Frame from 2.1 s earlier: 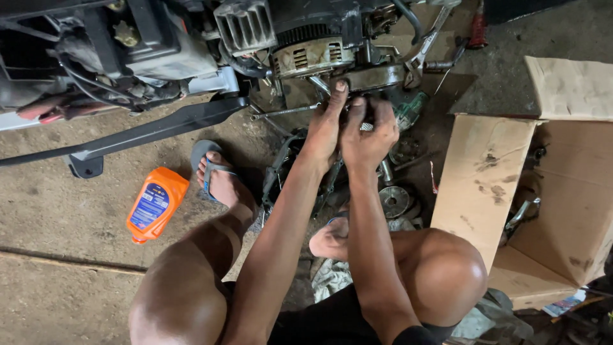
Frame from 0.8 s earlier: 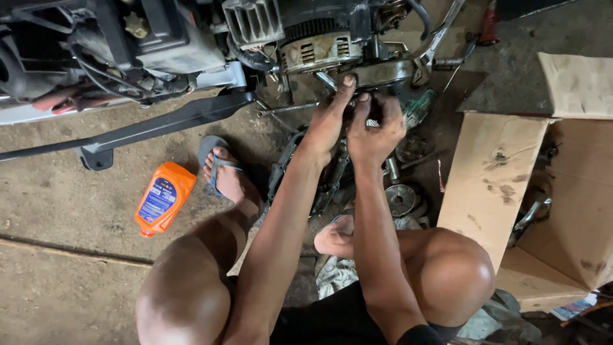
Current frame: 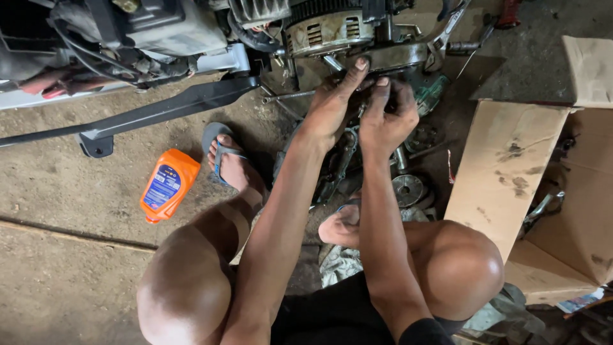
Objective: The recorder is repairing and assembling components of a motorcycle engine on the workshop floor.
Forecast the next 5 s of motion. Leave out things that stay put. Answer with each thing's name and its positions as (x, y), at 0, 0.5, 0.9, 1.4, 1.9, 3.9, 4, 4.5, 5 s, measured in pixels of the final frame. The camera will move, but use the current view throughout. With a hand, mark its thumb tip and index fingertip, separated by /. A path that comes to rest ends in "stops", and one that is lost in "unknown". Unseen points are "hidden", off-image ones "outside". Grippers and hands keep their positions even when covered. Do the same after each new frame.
left hand: (365, 67)/(373, 76) (363, 69)/(360, 75) (365, 70)/(364, 79) (358, 73)/(337, 70) (359, 72)/(345, 70) (353, 78)/(349, 72) (351, 76)/(347, 67) (349, 76)/(348, 67) (352, 77)/(344, 57)
right hand: (385, 84)/(381, 86) (379, 83)/(380, 85) (380, 83)/(386, 86) (356, 121)/(352, 117) (309, 154)/(319, 142) (307, 176)/(306, 182) (315, 169)/(317, 166) (331, 154)/(329, 151) (308, 164)/(308, 161)

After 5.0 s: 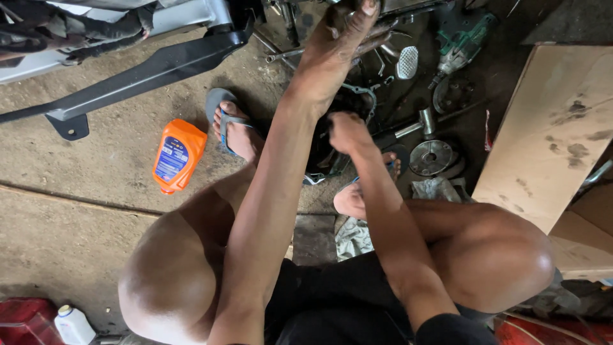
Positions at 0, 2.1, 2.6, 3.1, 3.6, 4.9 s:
left hand: (372, 17)/outside (371, 22)/outside (371, 24)/(372, 0) (373, 28)/(367, 1) (371, 27)/(355, 12) (369, 23)/(378, 9)
right hand: (332, 129)/(332, 126) (307, 146)/(312, 142) (290, 160)/(293, 153) (306, 155)/(315, 145) (289, 158)/(299, 161) (288, 153)/(297, 150)

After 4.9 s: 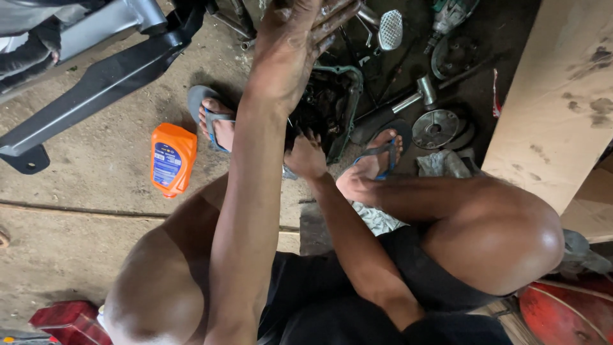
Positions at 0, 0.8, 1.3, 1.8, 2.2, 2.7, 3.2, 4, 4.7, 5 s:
small dark metal engine part: hidden hidden hidden hidden hidden hidden (379, 35) (377, 2) stops
right hand: (280, 143)/(291, 137) (308, 116)/(312, 119) (312, 127)/(313, 126) (324, 116)/(322, 114) (310, 112)/(316, 111) (309, 118)/(314, 116) (355, 43)/(367, 29) outside (358, 0)/outside outside

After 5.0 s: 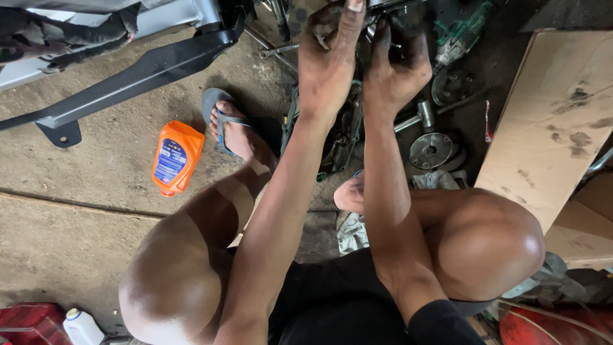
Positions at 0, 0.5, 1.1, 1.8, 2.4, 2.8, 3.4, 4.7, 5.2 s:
left hand: (358, 16)/(346, 17) (353, 18)/(343, 10) (358, 20)/outside (355, 21)/(348, 11) (362, 22)/outside (360, 25)/(365, 16) (354, 31)/(357, 42) (356, 29)/(348, 55) (355, 32)/(359, 40)
right hand: (384, 30)/(390, 21) (388, 29)/(391, 22) (387, 32)/(397, 23) (397, 26)/(392, 21) (404, 26)/(401, 22) (403, 27)/(397, 23) (404, 36)/(435, 28) (414, 38)/(426, 28) (412, 37)/(422, 27)

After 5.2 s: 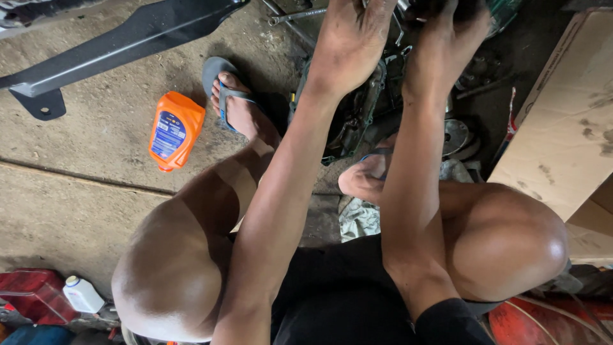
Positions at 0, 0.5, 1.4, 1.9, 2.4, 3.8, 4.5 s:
left hand: outside outside/(392, 1) outside outside outside outside outside
right hand: (450, 2)/outside outside outside outside outside outside outside

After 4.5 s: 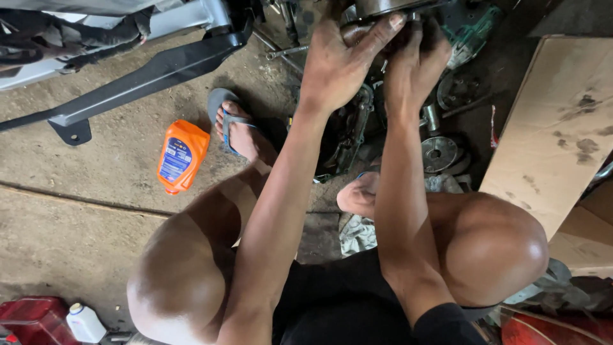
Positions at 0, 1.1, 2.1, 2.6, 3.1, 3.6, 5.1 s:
left hand: (397, 25)/outside (391, 29)/(379, 14) (397, 29)/(381, 2) (388, 23)/(377, 21) (388, 13)/(381, 15) (390, 8)/outside (388, 11)/(374, 9)
right hand: (417, 29)/(412, 19) (407, 44)/(389, 46) (312, 127)/(322, 123) (317, 127)/(325, 118) (444, 25)/(452, 18) (441, 11)/(446, 2) (436, 14)/(433, 4)

